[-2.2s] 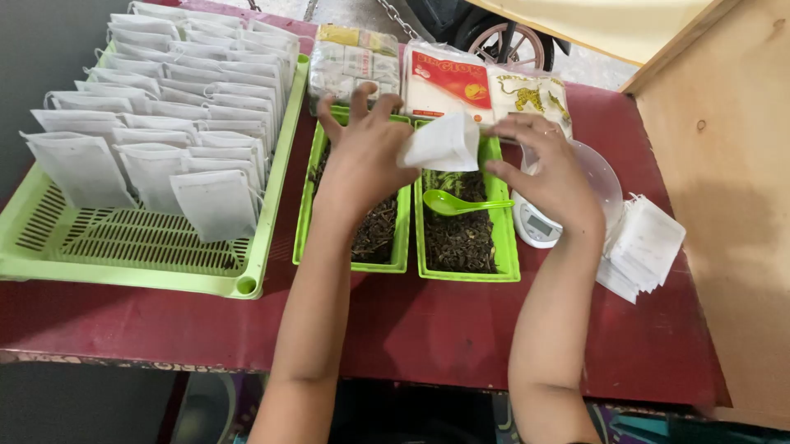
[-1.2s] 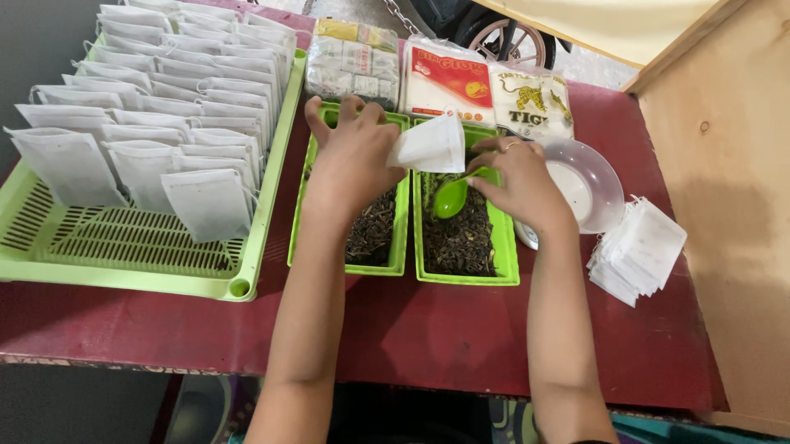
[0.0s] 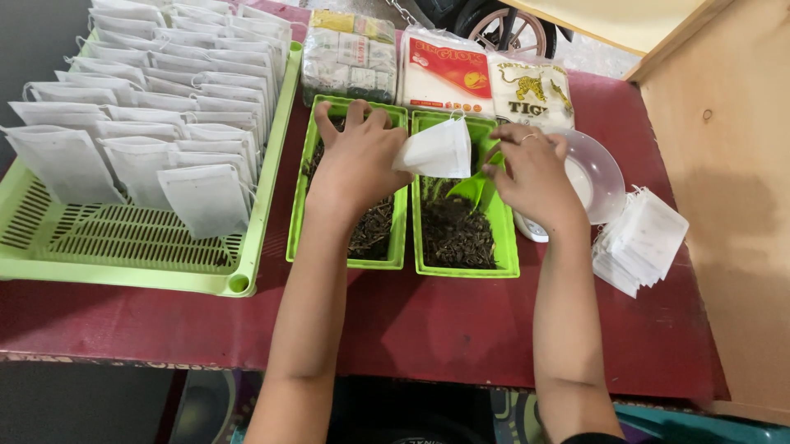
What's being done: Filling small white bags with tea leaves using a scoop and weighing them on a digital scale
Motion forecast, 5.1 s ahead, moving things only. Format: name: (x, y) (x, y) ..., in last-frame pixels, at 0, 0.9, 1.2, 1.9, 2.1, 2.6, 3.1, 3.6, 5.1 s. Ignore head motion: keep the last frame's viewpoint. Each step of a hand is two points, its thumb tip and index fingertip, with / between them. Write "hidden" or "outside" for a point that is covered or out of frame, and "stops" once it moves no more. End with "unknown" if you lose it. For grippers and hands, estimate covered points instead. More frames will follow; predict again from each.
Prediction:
small white drawstring tea bag: (438, 149) (429, 165) (451, 163) (428, 143) (428, 143) (430, 145) (450, 147) (461, 151) (469, 149)
green plastic scoop: (476, 179) (520, 146) (527, 140) (535, 117) (493, 163) (460, 194) (463, 200) stops
left hand: (405, 172)/(397, 152) (393, 179)/(382, 169) (431, 195)/(409, 177) (419, 181)/(395, 171) (415, 179)/(394, 160) (416, 179)/(395, 163) (440, 182)/(415, 163) (443, 174)/(437, 147) (452, 185)/(446, 159)
right hand: (488, 170)/(493, 165) (559, 131)/(563, 132) (559, 130)/(556, 133) (580, 117)/(578, 112) (516, 152)/(519, 151) (496, 186)/(508, 189) (453, 165)/(456, 151) (489, 143)/(494, 147) (466, 173)/(464, 152)

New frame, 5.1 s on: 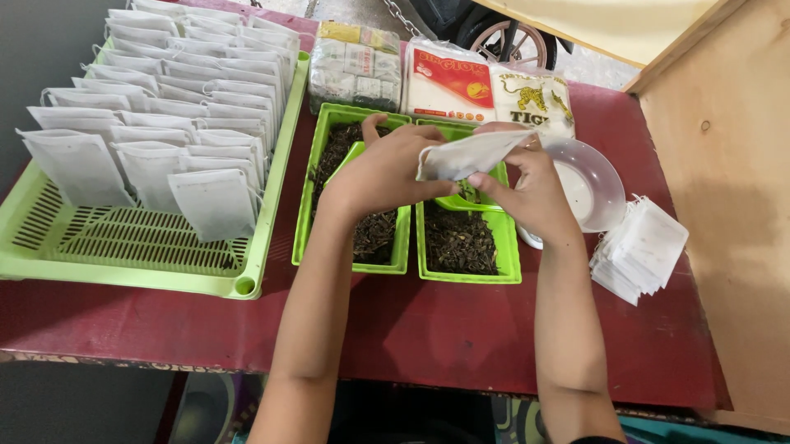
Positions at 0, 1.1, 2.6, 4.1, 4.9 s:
small white drawstring tea bag: (472, 155) (470, 169) (466, 174) (457, 163) (452, 160)
green plastic scoop: (463, 205) (463, 205) (463, 205) (463, 205) (463, 188)
left hand: (455, 190)/(449, 165) (459, 163)/(453, 147) (461, 171)/(458, 152) (423, 193)/(416, 172) (420, 186)/(410, 166)
right hand: (469, 179)/(467, 158) (468, 164)/(488, 162) (482, 157)/(486, 150) (497, 146)/(498, 113) (489, 190)/(497, 182)

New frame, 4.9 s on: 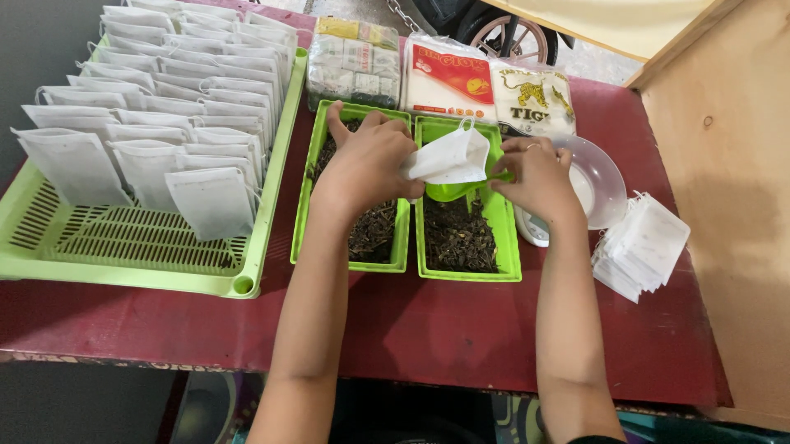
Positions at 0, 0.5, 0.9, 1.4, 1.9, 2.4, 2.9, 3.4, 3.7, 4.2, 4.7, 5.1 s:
small white drawstring tea bag: (452, 158) (450, 160) (448, 161) (438, 163) (437, 171) (448, 166) (434, 154) (433, 155) (445, 148) (465, 152) (468, 152) (480, 129)
green plastic scoop: (463, 186) (491, 158) (472, 193) (507, 164) (519, 148) (509, 141) (531, 125) (463, 196) stops
left hand: (419, 185)/(409, 165) (418, 185)/(409, 164) (417, 185)/(405, 165) (405, 188)/(389, 176) (408, 196)/(390, 186) (440, 201)/(404, 189) (425, 184)/(391, 181) (412, 180)/(393, 169) (424, 179)/(404, 161) (444, 187)/(427, 159) (452, 191)/(443, 160) (451, 182)/(433, 166)
right hand: (489, 188)/(497, 180) (487, 158)/(494, 163) (479, 173)/(485, 175) (537, 145)/(538, 149) (567, 125)/(563, 132) (553, 146)/(544, 136) (589, 118)/(581, 115) (488, 175)/(503, 175) (493, 180)/(501, 177) (480, 162)/(483, 153) (498, 144)/(490, 155) (473, 169)/(474, 152)

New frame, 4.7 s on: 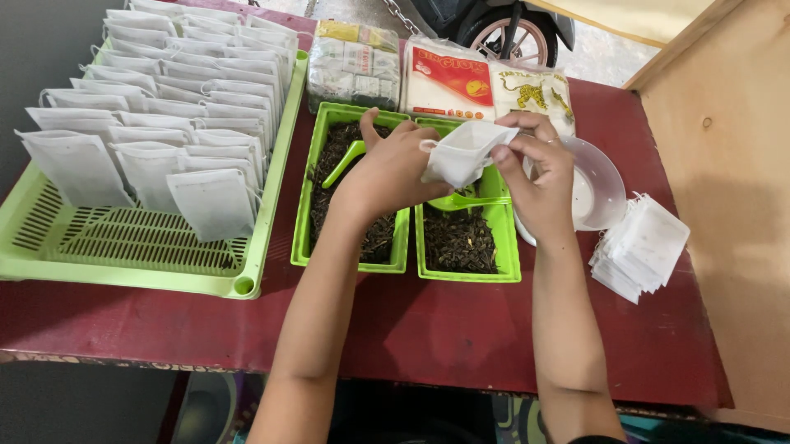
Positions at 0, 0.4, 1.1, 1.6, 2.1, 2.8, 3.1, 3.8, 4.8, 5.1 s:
small white drawstring tea bag: (467, 152) (478, 129) (484, 130) (487, 115) (489, 134) (484, 166) (465, 175) (467, 167) stops
left hand: (451, 190)/(442, 160) (449, 181)/(432, 166) (457, 177)/(445, 156) (444, 168)/(436, 164) (458, 178)/(450, 157) (482, 168)/(454, 142) (462, 153)/(456, 146) (464, 174)/(449, 153) (468, 209)/(459, 150) (444, 206)/(437, 174)
right hand: (496, 144)/(488, 154) (471, 168)/(473, 152) (467, 176)/(466, 158) (466, 170)/(467, 145) (469, 181)/(463, 154) (476, 156)/(490, 161) (489, 160)/(471, 138) (477, 158)/(487, 156) (490, 154)/(492, 150) (504, 153)/(503, 144)

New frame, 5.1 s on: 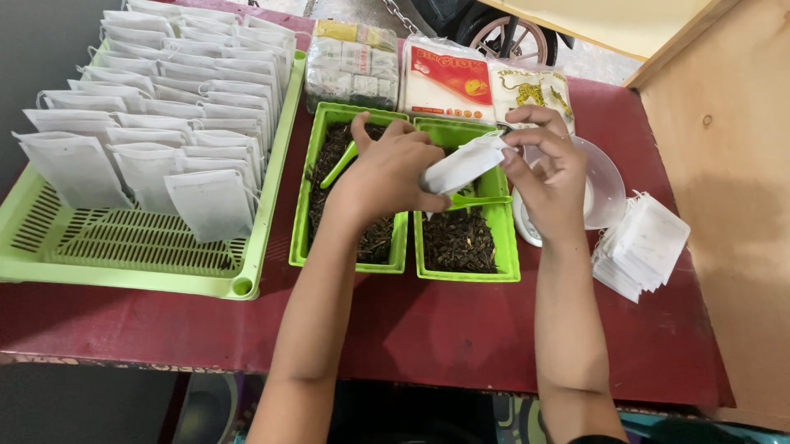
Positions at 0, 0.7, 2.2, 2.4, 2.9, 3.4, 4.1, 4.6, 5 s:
small white drawstring tea bag: (464, 164) (450, 153) (447, 160) (442, 166) (436, 173) (442, 161) (438, 156) (435, 158) (432, 165)
green plastic scoop: (465, 201) (461, 198) (488, 172) (499, 164) (523, 143) (525, 125) (483, 163) (468, 197) (495, 172)
left hand: (443, 206)/(436, 174) (426, 188)/(412, 166) (422, 189)/(407, 170) (415, 192)/(396, 178) (399, 200)/(385, 193) (431, 208)/(410, 194) (413, 185)/(401, 173) (412, 186)/(396, 177) (403, 183)/(388, 178)
right hand: (502, 152)/(502, 143) (497, 207)/(495, 197) (512, 154)/(514, 152) (532, 148)/(533, 146) (584, 128)/(577, 134) (590, 137)/(577, 126) (510, 152)/(508, 148) (485, 181)/(483, 176) (525, 154)/(522, 154)

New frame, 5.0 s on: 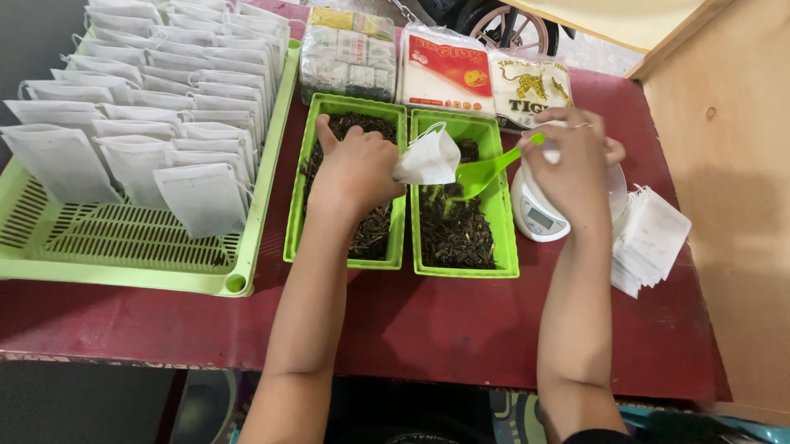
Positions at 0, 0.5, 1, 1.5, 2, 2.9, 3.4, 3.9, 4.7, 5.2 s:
small white drawstring tea bag: (430, 159) (431, 166) (433, 150) (420, 142) (453, 146) (480, 138) (481, 126) (467, 134) (467, 150) (477, 142)
green plastic scoop: (494, 166) (510, 136) (528, 119) (469, 197) (461, 202) stops
left hand: (400, 178)/(384, 172) (398, 195)/(388, 193) (422, 190)/(398, 192) (411, 178)/(387, 168) (442, 189)/(422, 173) (465, 185)/(450, 153) (437, 172)/(433, 166) (443, 185)/(428, 169) (449, 169)/(440, 157) (445, 149)/(446, 148)
right hand: (525, 148)/(521, 148) (567, 126)/(557, 128) (586, 110)/(578, 108) (500, 183)/(506, 182) (458, 160)/(474, 166) (474, 153)/(473, 133) (459, 173)/(465, 145) (454, 175)/(456, 156) (452, 158)/(456, 162) (479, 138)/(483, 133)

